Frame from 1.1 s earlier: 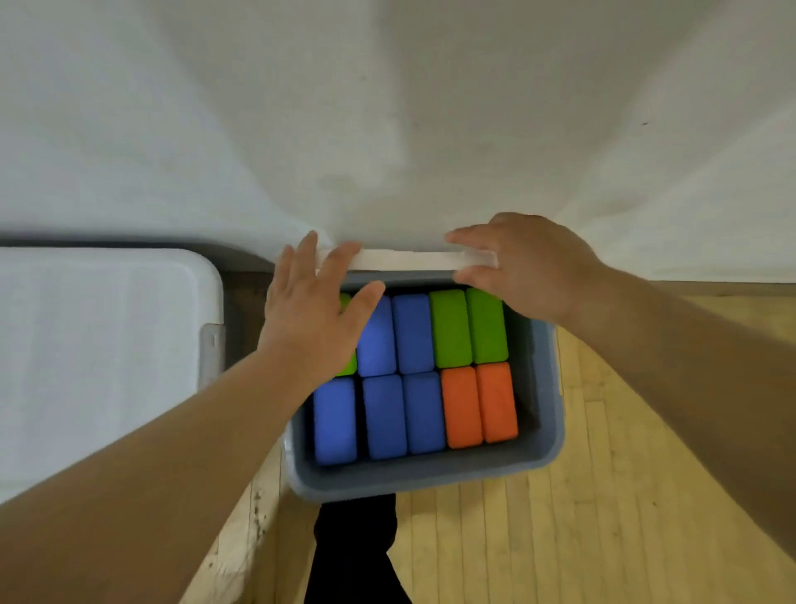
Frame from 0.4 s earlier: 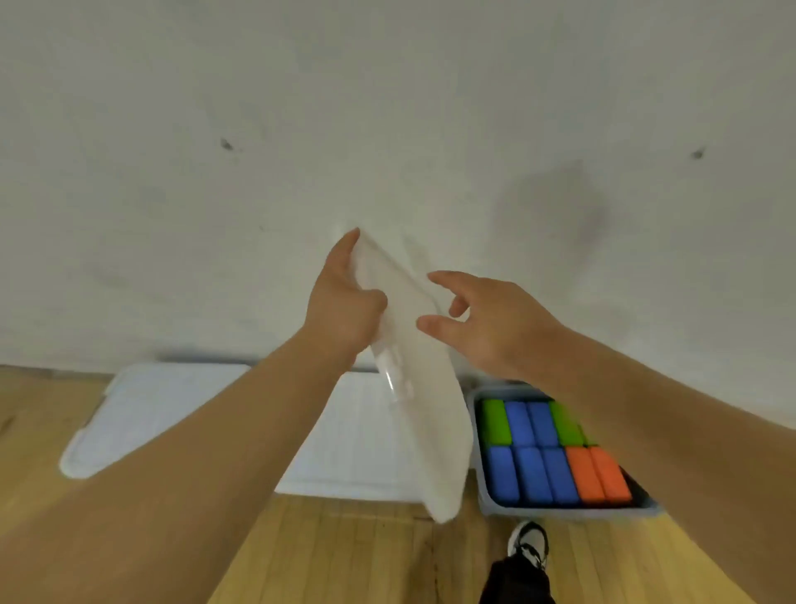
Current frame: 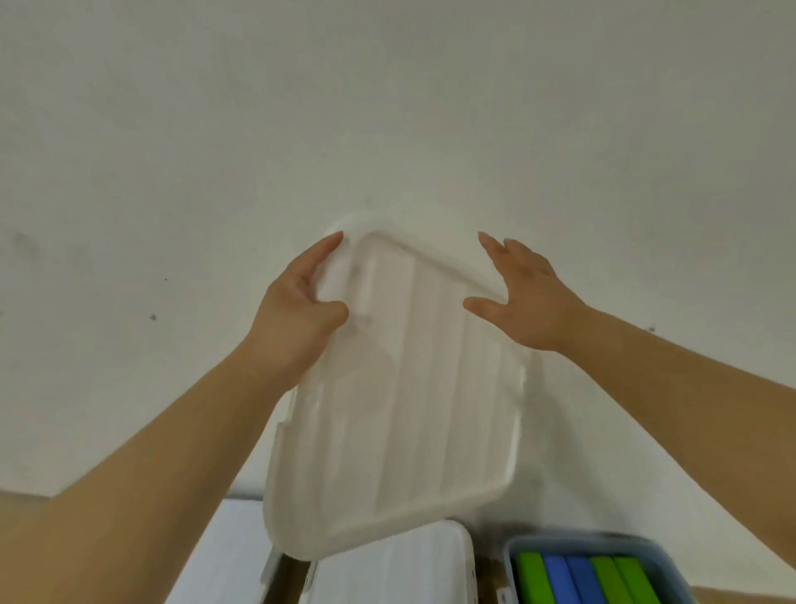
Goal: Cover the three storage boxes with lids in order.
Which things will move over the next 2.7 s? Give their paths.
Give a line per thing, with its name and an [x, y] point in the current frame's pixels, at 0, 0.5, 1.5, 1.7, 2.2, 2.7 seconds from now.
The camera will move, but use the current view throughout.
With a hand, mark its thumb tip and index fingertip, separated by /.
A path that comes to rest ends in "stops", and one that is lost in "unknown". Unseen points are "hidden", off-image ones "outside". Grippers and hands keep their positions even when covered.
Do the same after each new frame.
white plastic box lid: [398, 392] [592, 384] [580, 589] [576, 585] [587, 586] [593, 585]
left hand: [341, 320]/[346, 235] [456, 278]/[435, 234] [495, 560]/[480, 534] [504, 573]/[485, 543] [521, 585]/[491, 559] outside/[505, 575]
right hand: [467, 297]/[485, 233] [599, 254]/[580, 219] [555, 529]/[546, 519] [556, 535]/[548, 524] outside/[563, 567] outside/[562, 568]

